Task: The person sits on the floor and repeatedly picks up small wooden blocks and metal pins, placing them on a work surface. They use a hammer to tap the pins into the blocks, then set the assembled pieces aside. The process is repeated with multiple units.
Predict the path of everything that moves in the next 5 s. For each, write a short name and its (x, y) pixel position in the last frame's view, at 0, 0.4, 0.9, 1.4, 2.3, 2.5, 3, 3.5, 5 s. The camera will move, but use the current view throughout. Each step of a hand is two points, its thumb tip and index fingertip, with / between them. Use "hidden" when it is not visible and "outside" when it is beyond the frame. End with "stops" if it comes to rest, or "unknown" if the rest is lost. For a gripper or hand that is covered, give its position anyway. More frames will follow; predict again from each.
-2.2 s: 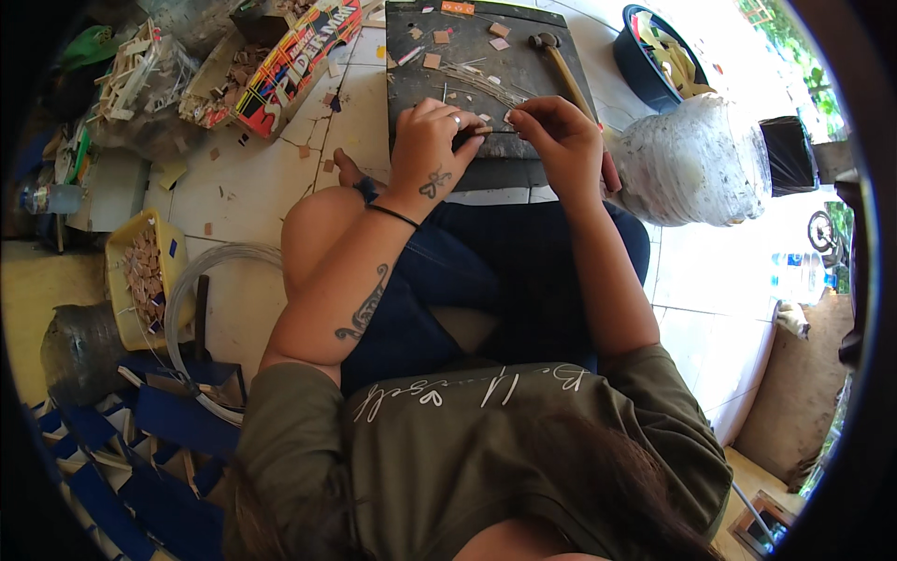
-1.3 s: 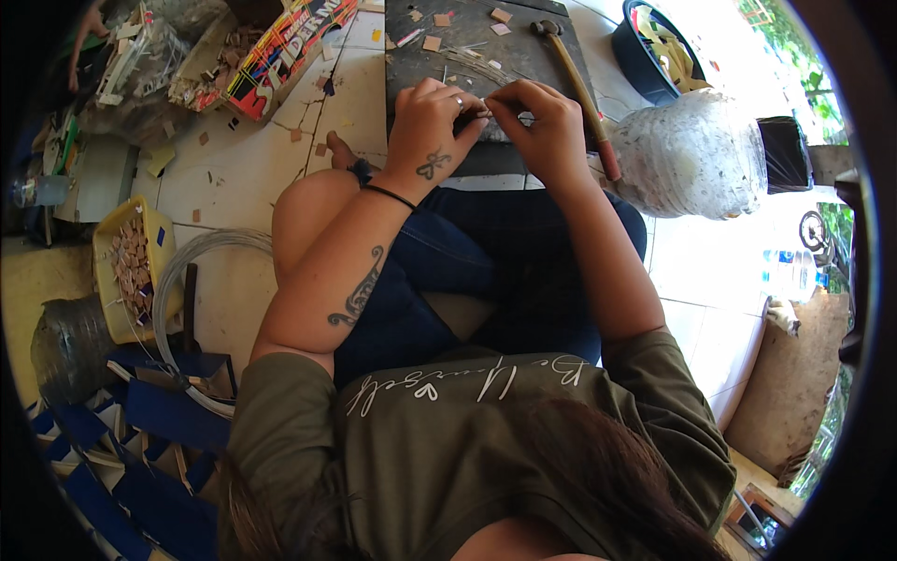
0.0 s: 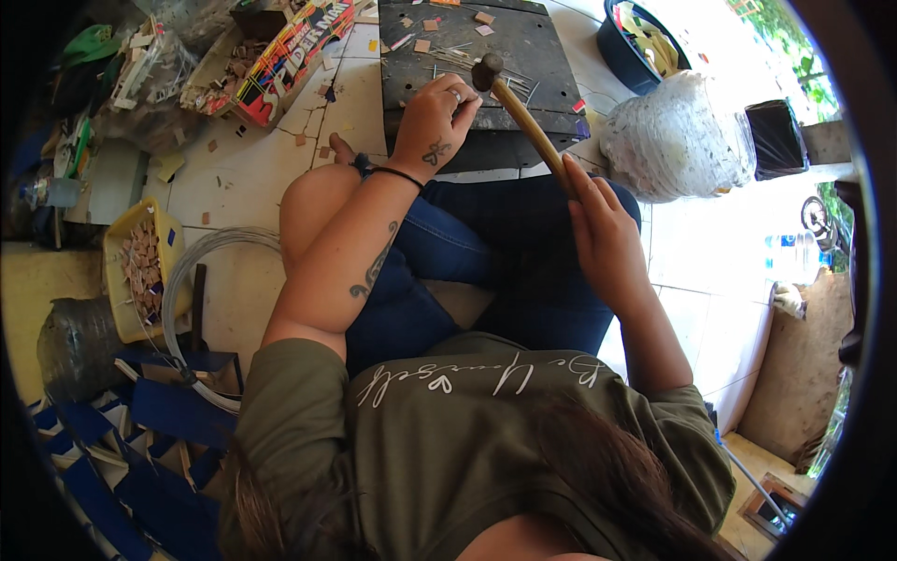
wooden-handled hammer: (528, 122) (527, 124) (528, 122) (530, 113) (533, 51) (545, 38) stops
small square wooden block: (484, 18) (484, 18) (484, 18) (484, 18) (484, 18) (484, 18) (471, 34) (457, 52) (457, 100)
thin metal pin: hidden hidden hidden hidden hidden hidden (496, 76) (514, 81) (475, 97)
left hand: (479, 101)/(472, 101) (478, 102)/(472, 103) (477, 103)/(469, 103) (475, 103)/(471, 105) (130, 217)/(138, 211) (222, 104)/(221, 95) (479, 27)/(484, 12) (458, 59)/(452, 55) (470, 103)/(466, 96)
right hand: (575, 204)/(569, 150) (576, 201)/(573, 149) (575, 196)/(569, 146) (578, 185)/(572, 137) (543, 89)/(550, 54) (496, 88)/(502, 57) (499, 79)/(505, 71) (521, 82)/(527, 82) (482, 89)/(486, 84)

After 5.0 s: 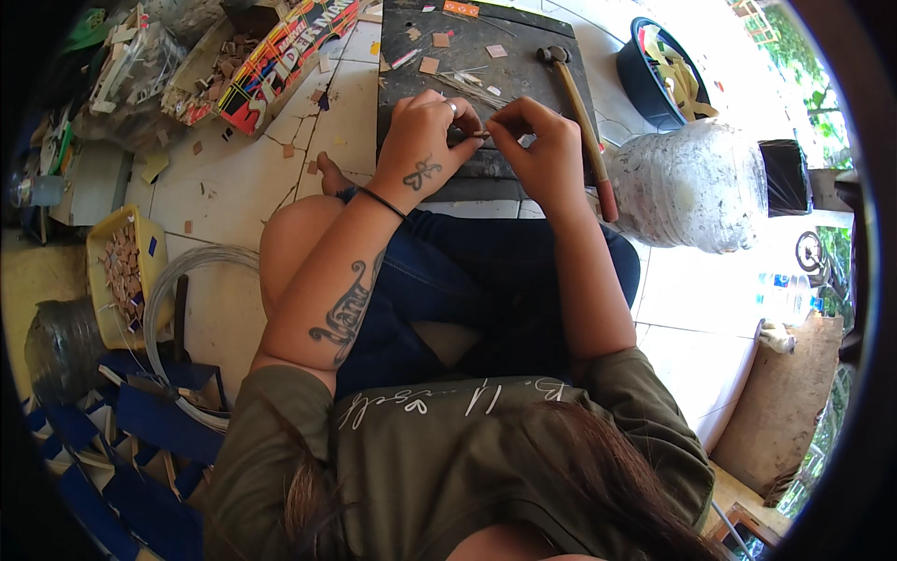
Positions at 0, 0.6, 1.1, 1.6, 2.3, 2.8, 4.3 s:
wooden-handled hammer: (580, 115) (580, 110) (568, 150) (589, 159) (583, 152) (595, 117) (555, 119)
large clear plastic jug: (690, 188) (690, 188) (690, 188) (690, 188) (690, 188) (690, 188) (704, 237)
left hand: (477, 138)/(473, 130) (487, 127)/(482, 128) (487, 123)/(478, 124) (487, 126)/(477, 125) (487, 125)/(478, 128) (489, 128)/(482, 128) (615, 282)/(666, 257)
right hand: (493, 127)/(498, 121) (594, 168)/(608, 142) (607, 259)/(608, 210) (616, 262)/(621, 217) (604, 257)/(604, 213) (614, 212)/(621, 171) (654, 272)/(665, 276)

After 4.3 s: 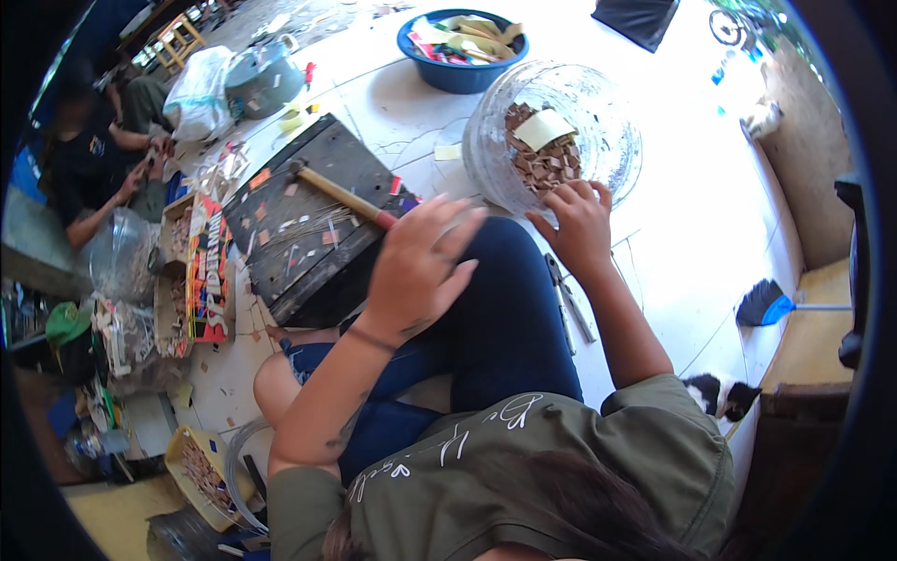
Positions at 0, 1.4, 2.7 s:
large clear plastic jug: (552, 140) (560, 186) (563, 181)
left hand: (467, 267)/(475, 214) (553, 257)/(555, 255) (566, 239)/(561, 238)
right hand: (532, 214)/(547, 206) (513, 212)/(530, 189) (561, 179)/(551, 183)

